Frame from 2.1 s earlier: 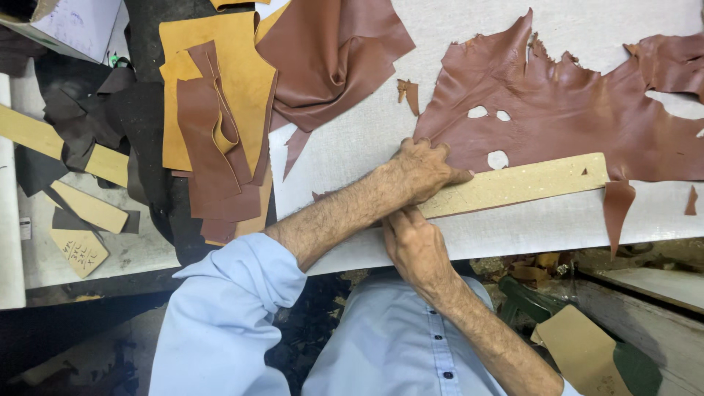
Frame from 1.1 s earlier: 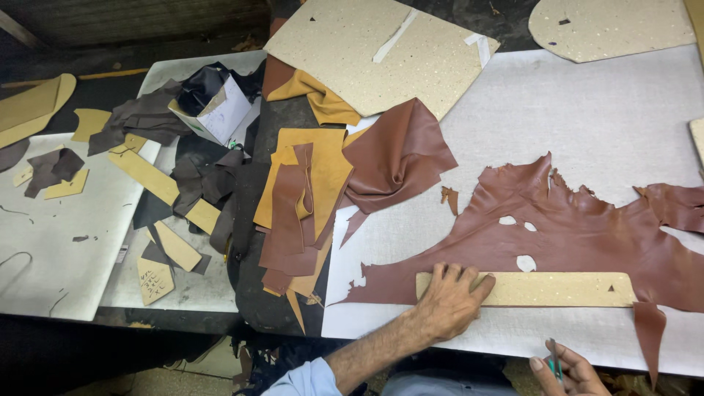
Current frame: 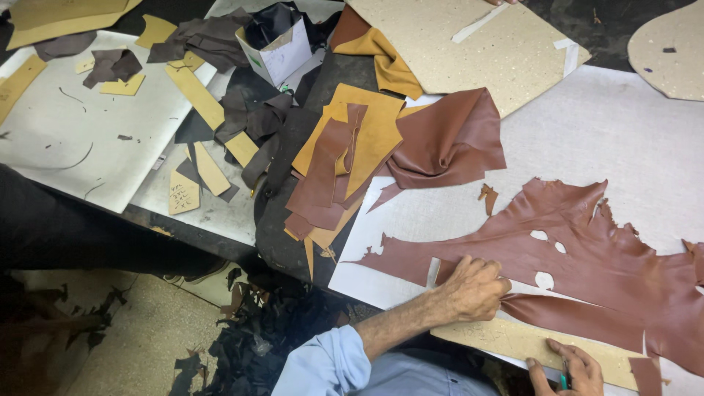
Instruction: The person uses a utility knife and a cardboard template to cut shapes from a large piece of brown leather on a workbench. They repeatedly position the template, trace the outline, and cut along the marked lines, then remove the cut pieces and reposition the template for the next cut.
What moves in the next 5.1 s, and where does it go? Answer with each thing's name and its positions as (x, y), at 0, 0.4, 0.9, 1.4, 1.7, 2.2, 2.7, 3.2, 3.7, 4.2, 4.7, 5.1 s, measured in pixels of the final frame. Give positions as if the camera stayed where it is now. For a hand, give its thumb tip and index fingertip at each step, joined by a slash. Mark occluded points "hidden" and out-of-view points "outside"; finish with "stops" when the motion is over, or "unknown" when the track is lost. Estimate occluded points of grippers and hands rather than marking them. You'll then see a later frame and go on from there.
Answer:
long cardboard template: (536, 348) (539, 349) (541, 351) (535, 352) (524, 353) (522, 349) (553, 276) (471, 251) (472, 258) (473, 255) (469, 250) (474, 260)
green-handled utility knife: (564, 377) (568, 386) (564, 390) (560, 391) (558, 386) (559, 371) (606, 348) (501, 322) (534, 341) (569, 304) (547, 191) (554, 212)
brown leather strip: (550, 311) (415, 282) (345, 141) (334, 160) (333, 154) stops
left hand: (491, 298)/(497, 292) (415, 282)/(414, 259) (340, 164)/(324, 138) (314, 223)/(295, 197) (383, 277)/(376, 257) (444, 306)/(444, 285) (451, 303)/(445, 276) (444, 279)/(447, 253) (468, 290)/(467, 262) (504, 265)/(508, 236) (497, 252)/(514, 217) (498, 256)/(512, 221)
right hand: (526, 354)/(551, 334) (532, 357)/(557, 345) (534, 362)/(557, 350) (534, 375)/(559, 352) (541, 385)/(561, 348) (540, 378)/(554, 346) (578, 327)/(573, 328) (482, 309)/(484, 298) (530, 340)/(532, 324) (561, 299)/(569, 291) (548, 190)/(546, 176) (555, 212)/(546, 195)

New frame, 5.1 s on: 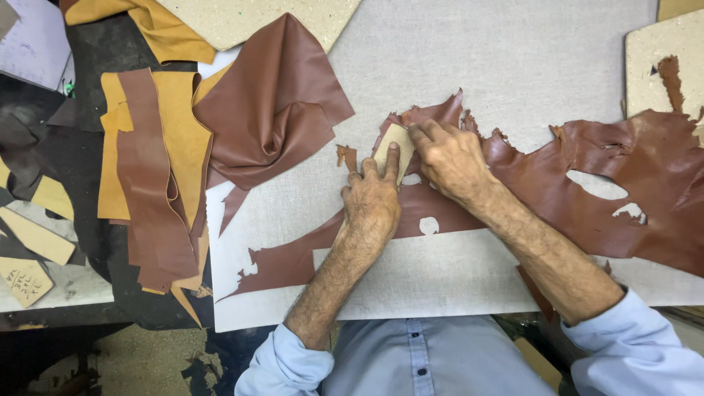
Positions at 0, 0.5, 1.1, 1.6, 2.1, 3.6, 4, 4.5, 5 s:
long cardboard template: (368, 209) (362, 225) (365, 226) (365, 229) (360, 222) (334, 217) (297, 227) (299, 223) (293, 228)
green-handled utility knife: (418, 139) (436, 164) (417, 234) (402, 290) (392, 197) (467, 214) (361, 230) (406, 253) (445, 265)
left hand: (390, 194)/(393, 150) (369, 194)/(396, 143) (377, 221)/(408, 150) (377, 211)/(403, 146) (443, 276)/(386, 228) (345, 266)/(311, 248) (340, 245)/(316, 230) (344, 236)/(328, 224) (384, 192)/(370, 186)
right hand: (423, 134)/(409, 117) (430, 162)/(435, 146) (421, 170)/(426, 158) (396, 299)/(400, 278) (378, 228)/(361, 215) (459, 216)/(458, 201) (378, 246)/(363, 226) (426, 268)/(408, 248) (417, 255)/(429, 234)

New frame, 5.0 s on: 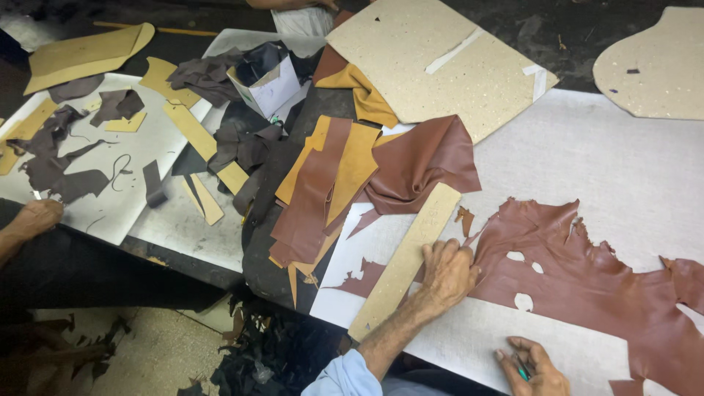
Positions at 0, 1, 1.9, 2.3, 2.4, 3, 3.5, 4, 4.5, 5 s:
long cardboard template: (405, 262) (405, 262) (417, 267) (419, 264) (419, 264) (410, 274) (400, 269) (404, 281) (646, 315) outside
green-handled utility knife: (521, 371) (372, 180) (502, 370) (496, 327) (489, 305) (470, 345) outside outside (669, 364) (544, 381)
brown leather strip: (489, 236) (335, 209) (318, 212) stops
jagged brown leather offcut: (365, 279) (365, 279) (365, 279) (365, 279) (365, 279) (365, 279) (365, 279) (365, 279) (365, 279) (388, 343)
left hand: (481, 271)/(469, 262) (329, 241)/(326, 225) (417, 313)/(418, 297) (445, 345)/(442, 331) (452, 353)/(447, 338) (420, 363)/(409, 349) (397, 317)/(381, 272) (395, 319)/(396, 306) (445, 318)/(435, 295) (417, 367)/(421, 368)
right hand: (493, 348)/(510, 333) (352, 180)/(362, 152) (480, 356)/(483, 351) (470, 308)/(467, 305) (468, 296)/(463, 286) (456, 321)/(446, 300) (448, 381)/(454, 366) (482, 383)/(478, 362) (648, 327)/(630, 324) (516, 364)/(512, 346)

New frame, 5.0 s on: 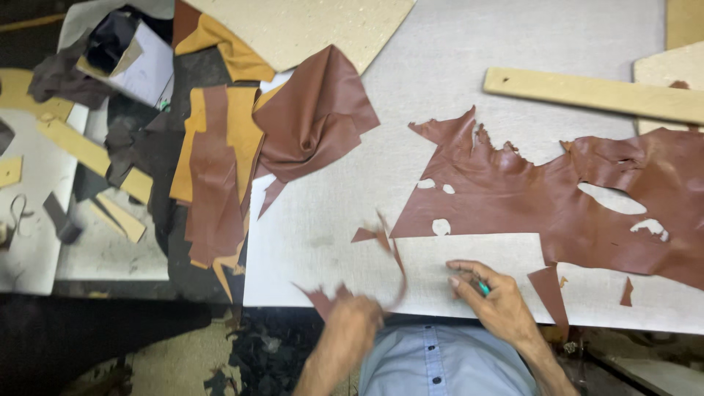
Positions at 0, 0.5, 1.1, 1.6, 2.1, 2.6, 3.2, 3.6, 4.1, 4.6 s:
long cardboard template: (611, 97) (611, 97) (611, 97) (611, 97) (611, 97) (611, 97) (611, 97) (611, 97) (611, 97) (600, 106)
green-handled utility knife: (482, 287) (454, 340) (567, 321) (522, 299) (502, 302) (440, 291) (588, 331) (605, 333) (644, 187) (674, 105)
large brown leather hide: (550, 198) (550, 204) (533, 213) (477, 237) (476, 238) (475, 241) (482, 233) stops
left hand: (369, 311)/(374, 311) (431, 189)/(403, 161) (409, 195)/(401, 197) (355, 233)/(335, 216) (353, 216)/(340, 212) (416, 277)/(391, 223) (546, 351)/(527, 252) (477, 307)/(455, 232) (425, 275)/(386, 215) (397, 266)/(355, 220)
right hand: (455, 281)/(451, 263) (438, 327)/(427, 322) (549, 300)/(566, 279) (503, 290)/(523, 264) (479, 294)/(502, 263) (426, 296)/(447, 250) (554, 317)/(608, 291) (579, 308)/(613, 287) (632, 167)/(651, 141) (613, 114)/(646, 86)

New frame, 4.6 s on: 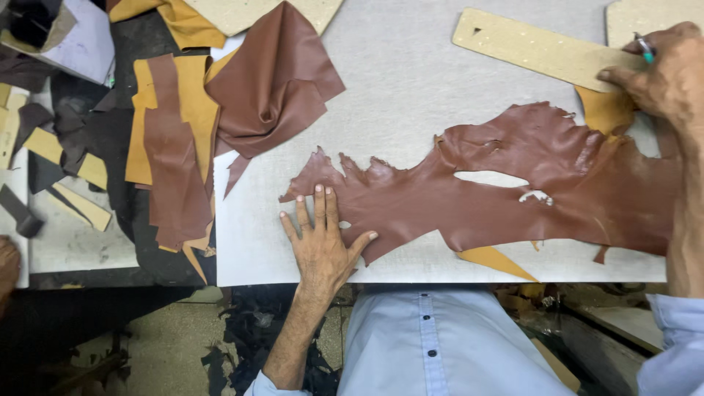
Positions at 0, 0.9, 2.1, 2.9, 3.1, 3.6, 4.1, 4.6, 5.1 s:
long cardboard template: (572, 57) (449, 217) (412, 218) (431, 221) (430, 218) (414, 217) (417, 216) (428, 215) (441, 218)
green-handled utility knife: (646, 51) (502, 198) (523, 279) (534, 280) (534, 280) (525, 281) (529, 282) (465, 246) (390, 232)
large brown leather hide: (456, 204) (456, 204) (456, 204) (446, 188) stops
left hand: (373, 237)/(328, 193) (339, 231)/(337, 208) (317, 226)/(314, 210) (296, 214)/(295, 204) (317, 221)/(314, 208) (314, 223)/(312, 213) (313, 224)/(310, 215) (344, 212)/(339, 202) (363, 199)/(360, 190)
right hand: (585, 65)/(619, 32) (473, 198)/(490, 200) (514, 265)/(525, 238) (521, 266)/(534, 244) (522, 264)/(531, 245) (515, 268)/(524, 242) (515, 269)/(531, 241) (474, 259)/(467, 236) (344, 234)/(330, 216)

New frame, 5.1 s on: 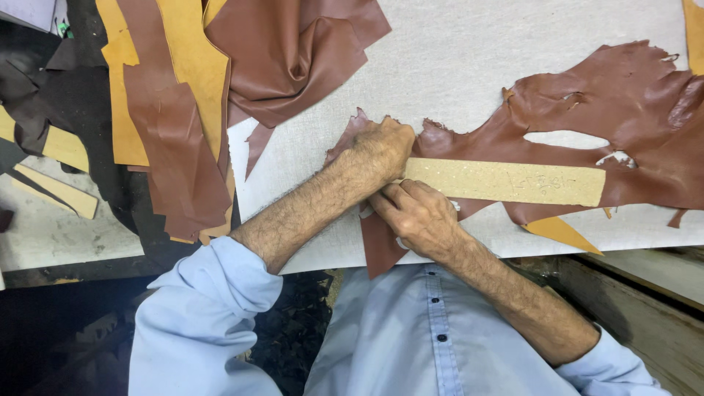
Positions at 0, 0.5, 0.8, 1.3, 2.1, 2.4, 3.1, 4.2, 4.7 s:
long cardboard template: (484, 180) (479, 184) (450, 186) (443, 184) (448, 184) (475, 180) (475, 187) (473, 181) (493, 182)
green-handled utility knife: (440, 202) (525, 217) (522, 223) (618, 219) (598, 242) (532, 189) (440, 174) (611, 241) hidden
left hand: (394, 163)/(389, 152) (402, 176)/(404, 166) (509, 186)/(548, 177) (495, 189)/(542, 176) (505, 214)/(556, 180) (462, 236)/(460, 178) (470, 287)/(444, 209) (423, 229)/(422, 169) (442, 161)/(462, 158)
right hand: (385, 207)/(368, 188) (478, 221)/(460, 197) (464, 227)/(458, 214) (615, 237)/(625, 217) (598, 257)/(606, 238) (536, 200)/(539, 183) (388, 185)/(378, 163) (590, 232)/(603, 216) (369, 188)/(375, 174)

